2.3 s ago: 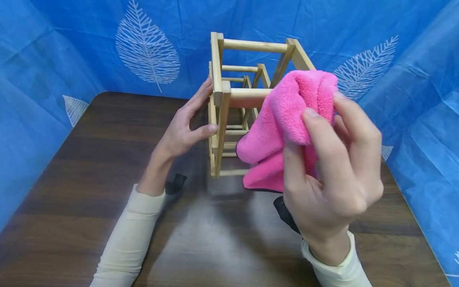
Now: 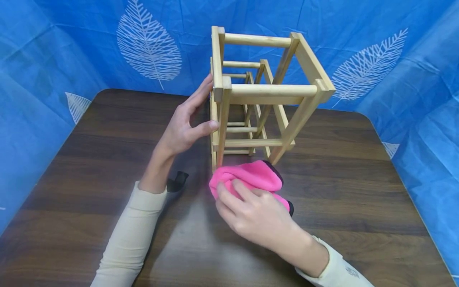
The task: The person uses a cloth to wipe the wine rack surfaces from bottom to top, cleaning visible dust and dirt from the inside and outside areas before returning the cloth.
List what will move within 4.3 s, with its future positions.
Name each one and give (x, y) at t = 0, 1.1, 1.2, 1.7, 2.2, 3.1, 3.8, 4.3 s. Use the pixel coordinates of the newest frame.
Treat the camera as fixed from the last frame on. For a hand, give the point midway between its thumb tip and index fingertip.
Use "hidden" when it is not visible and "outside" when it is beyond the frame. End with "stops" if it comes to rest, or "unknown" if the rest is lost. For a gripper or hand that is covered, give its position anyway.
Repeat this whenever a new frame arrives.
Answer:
wooden wine rack: hidden (257, 107) (256, 107) (257, 107) (248, 107) (221, 102) (222, 100) (229, 97)
pink microfiber cloth: (249, 181) (292, 192) (299, 188) (306, 168) (300, 170) (316, 156) (261, 144) (237, 159)
right hand: (228, 197) (288, 194) (302, 188) (323, 158) (316, 160) (331, 139) (270, 128) (240, 148)

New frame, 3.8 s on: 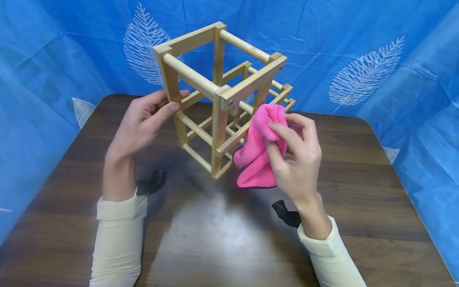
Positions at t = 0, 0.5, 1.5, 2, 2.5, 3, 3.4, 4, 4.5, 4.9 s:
pink microfiber cloth: (260, 147) (237, 160) (228, 161) (281, 143) (290, 138) (284, 144) (269, 150) (263, 152) (285, 181) (292, 182)
left hand: (182, 98) (185, 85) (200, 98) (184, 92) (172, 82) stops
right hand: (269, 131) (240, 150) (230, 157) (295, 124) (299, 119) (289, 126) (270, 136) (264, 140) (290, 167) (283, 183)

